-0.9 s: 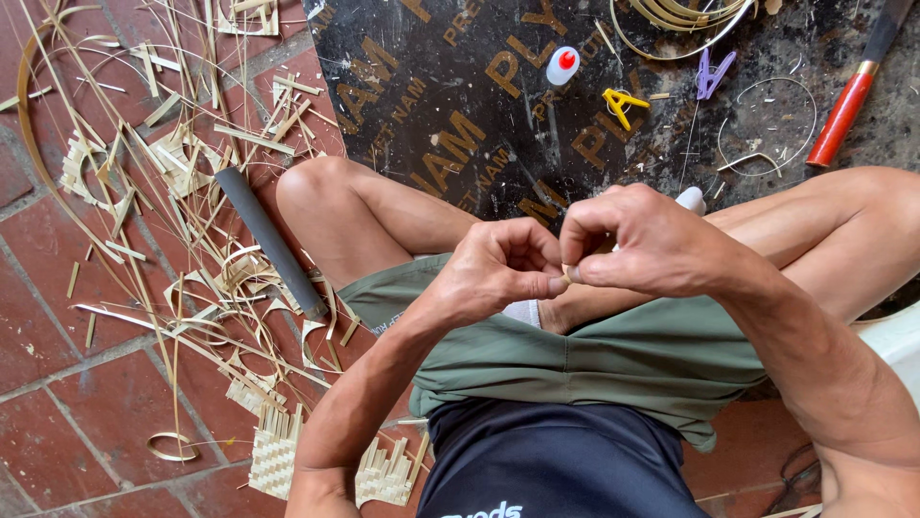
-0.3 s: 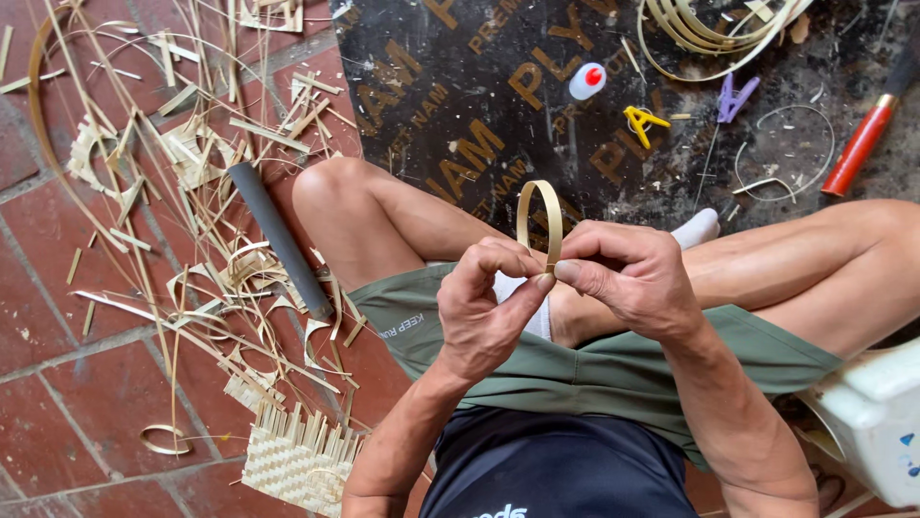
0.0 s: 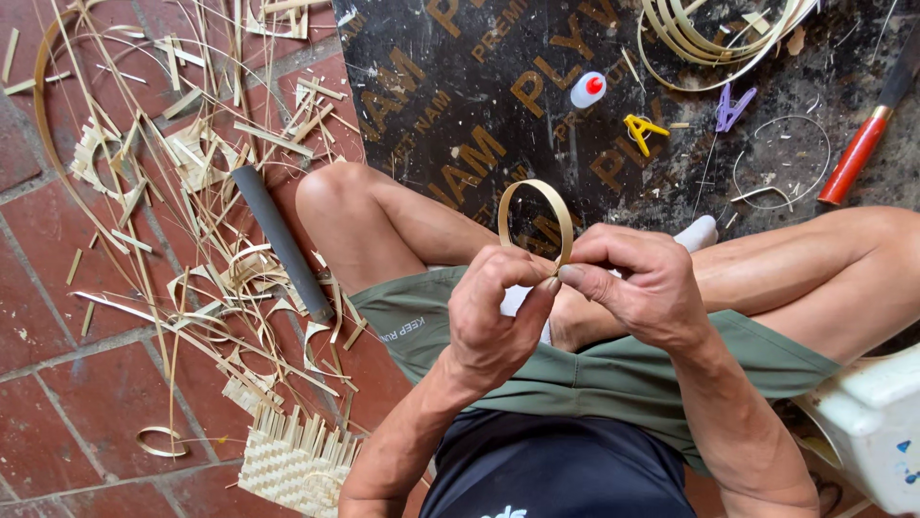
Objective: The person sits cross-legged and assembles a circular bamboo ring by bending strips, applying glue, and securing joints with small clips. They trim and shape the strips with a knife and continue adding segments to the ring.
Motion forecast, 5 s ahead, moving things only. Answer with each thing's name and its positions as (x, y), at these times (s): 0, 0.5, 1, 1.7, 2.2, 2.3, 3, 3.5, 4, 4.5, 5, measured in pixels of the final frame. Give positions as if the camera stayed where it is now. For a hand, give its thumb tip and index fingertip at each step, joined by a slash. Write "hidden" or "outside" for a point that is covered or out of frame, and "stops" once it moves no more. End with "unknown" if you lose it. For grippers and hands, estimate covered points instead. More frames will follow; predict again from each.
small bamboo ring: (536, 226) (562, 230) (576, 236) (575, 253) (560, 248) (565, 244) (555, 266) (506, 273) (495, 283) (485, 271) (508, 246)
left hand: (555, 275)/(537, 276) (566, 282)/(556, 254) (567, 286)/(553, 256) (577, 308)/(571, 293) (574, 304)/(571, 296) (578, 306)/(574, 298) (574, 339)/(583, 325) (515, 319)/(510, 296) (507, 320)/(507, 301) (506, 303)/(503, 283) (518, 273)/(514, 248)
right hand: (568, 276)/(575, 270) (576, 274)/(587, 273) (588, 256)/(591, 262) (592, 285)/(602, 296) (571, 288)/(567, 284) (576, 290)/(570, 286) (583, 313)/(578, 318) (516, 307)/(526, 312) (520, 299)/(521, 307) (518, 308)/(507, 290) (538, 287)/(542, 261)

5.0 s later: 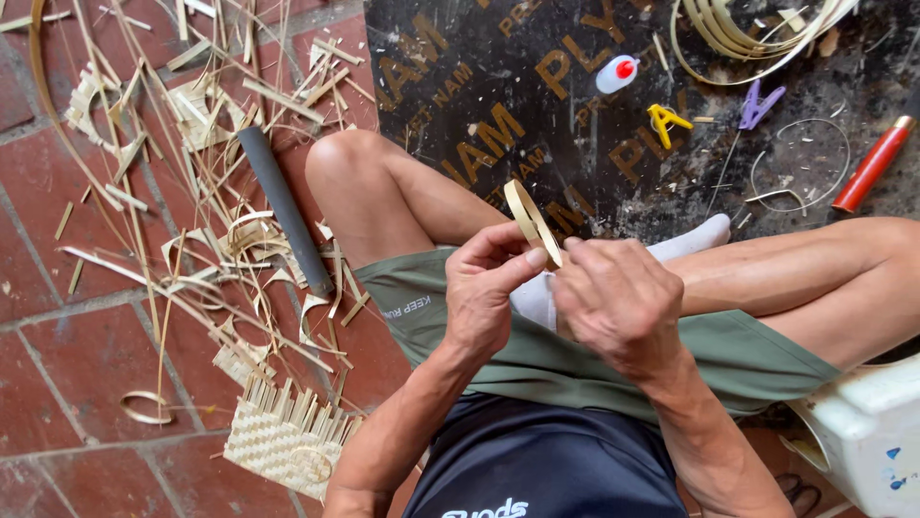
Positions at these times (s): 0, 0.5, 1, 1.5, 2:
small bamboo ring: (532, 226) (552, 222) (534, 205) (531, 211) (551, 188)
white glue bottle with red cap: (617, 75) (617, 75) (617, 75) (609, 85) (677, 195)
left hand: (539, 256)/(535, 230) (556, 264)/(553, 238) (542, 242)/(539, 210) (542, 247)/(539, 213) (564, 237)/(561, 193)
right hand: (561, 270)/(571, 242) (578, 273)/(588, 259) (611, 200)/(633, 173) (588, 100)/(622, 66) (639, 215)/(687, 167)

